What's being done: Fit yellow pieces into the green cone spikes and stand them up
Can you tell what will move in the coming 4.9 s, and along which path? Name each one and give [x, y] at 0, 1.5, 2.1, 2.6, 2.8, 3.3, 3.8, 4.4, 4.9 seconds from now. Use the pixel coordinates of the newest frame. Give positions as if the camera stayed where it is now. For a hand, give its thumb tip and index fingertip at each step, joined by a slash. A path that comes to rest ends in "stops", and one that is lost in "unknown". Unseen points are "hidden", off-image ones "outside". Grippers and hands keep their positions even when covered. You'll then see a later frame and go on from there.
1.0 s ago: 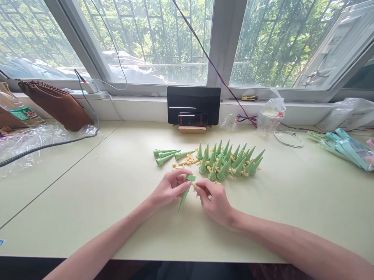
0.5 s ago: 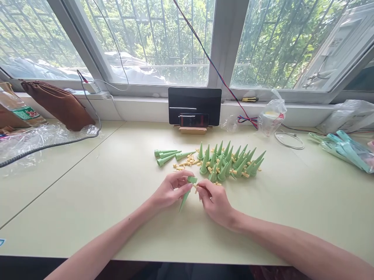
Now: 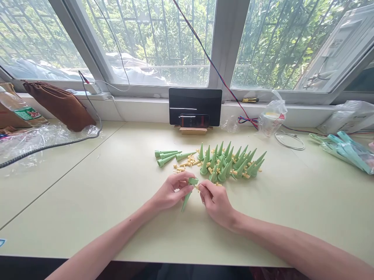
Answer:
right hand: [201, 187]/[201, 197] [202, 184]/[203, 200] [198, 188]/[197, 189] [200, 188]/[201, 196] [200, 188]/[202, 197] [201, 188]/[203, 199] [198, 187]/[198, 191] [200, 187]/[201, 196] [201, 188]/[204, 198]

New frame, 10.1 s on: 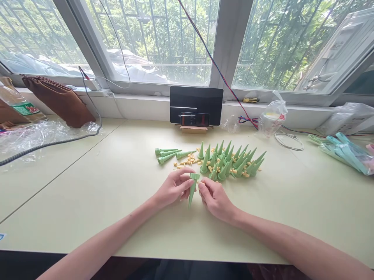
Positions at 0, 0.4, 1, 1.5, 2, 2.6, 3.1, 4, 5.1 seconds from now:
green cone spike: [193, 187] [191, 190] [192, 189] [193, 189] [192, 191] [193, 190] [193, 189] [187, 183] [185, 184]
yellow plastic valve: [199, 182] [199, 184] [200, 183] [200, 183] [199, 184] [200, 183] [200, 182] [191, 179] [190, 179]
left hand: [196, 179]/[196, 176] [195, 179]/[195, 181] [194, 183]/[196, 178] [195, 184]/[197, 179] [196, 180]/[195, 180] [195, 183]/[196, 178] [196, 181]/[196, 177] [189, 173]/[188, 173] [178, 170]/[180, 169]
right hand: [199, 185]/[204, 195] [199, 187]/[204, 197] [198, 185]/[203, 195] [199, 183]/[205, 195] [197, 186]/[203, 197] [198, 184]/[201, 194] [197, 183]/[202, 193] [195, 191]/[201, 203] [195, 191]/[197, 197]

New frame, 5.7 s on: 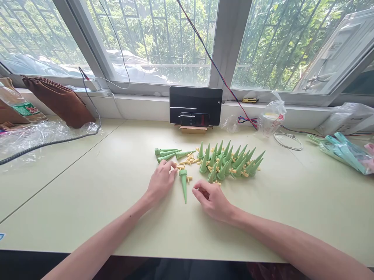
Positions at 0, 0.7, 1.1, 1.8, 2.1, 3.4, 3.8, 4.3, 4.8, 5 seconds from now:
small yellow screw: [176, 170] [194, 181] [196, 182] [196, 185] [196, 185] [195, 188] [194, 187] [197, 185] [200, 182] [200, 182]
left hand: [175, 168]/[176, 169] [191, 182]/[194, 183] [192, 184]/[196, 185] [193, 187]/[197, 187] [195, 188]/[197, 187] [188, 174]/[185, 172] [186, 174]/[183, 174] [190, 174]/[188, 173] stops
right hand: [194, 191]/[196, 198] [196, 185]/[193, 187] [197, 185]/[194, 188] [196, 185]/[196, 188] [197, 184]/[196, 189] [196, 188]/[196, 192] [196, 188]/[194, 191] [199, 187]/[196, 189] [204, 184]/[201, 184] [202, 185]/[200, 185]

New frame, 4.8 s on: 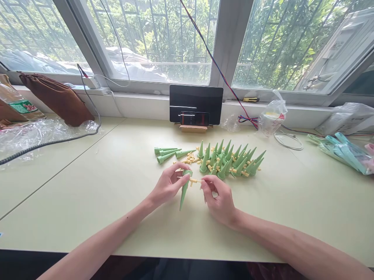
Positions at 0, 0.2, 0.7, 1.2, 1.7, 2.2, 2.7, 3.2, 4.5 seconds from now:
right hand: [204, 183]/[201, 184] [202, 185]/[200, 184] [200, 186]/[198, 184] [199, 186]/[196, 186] [198, 186]/[197, 187] [197, 187]/[197, 190] [198, 186]/[202, 196] [198, 186]/[197, 187] [198, 186]/[199, 191]

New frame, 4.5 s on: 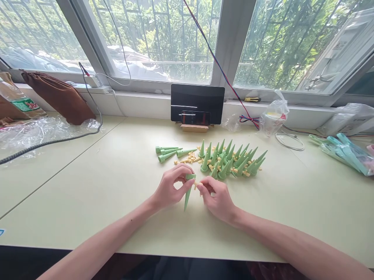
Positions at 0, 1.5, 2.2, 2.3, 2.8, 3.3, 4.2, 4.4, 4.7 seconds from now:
left hand: [194, 180]/[195, 179] [193, 181]/[196, 179] [193, 180]/[195, 177] [193, 180]/[195, 178] [195, 183]/[197, 180] [197, 188]/[202, 175] [195, 186]/[201, 174] stops
right hand: [199, 185]/[200, 190] [197, 187]/[204, 198] [197, 188]/[198, 187] [198, 187]/[199, 189] [201, 184]/[204, 197] [202, 181]/[204, 194] [202, 182]/[205, 193] [202, 181]/[205, 194] [199, 184]/[199, 184]

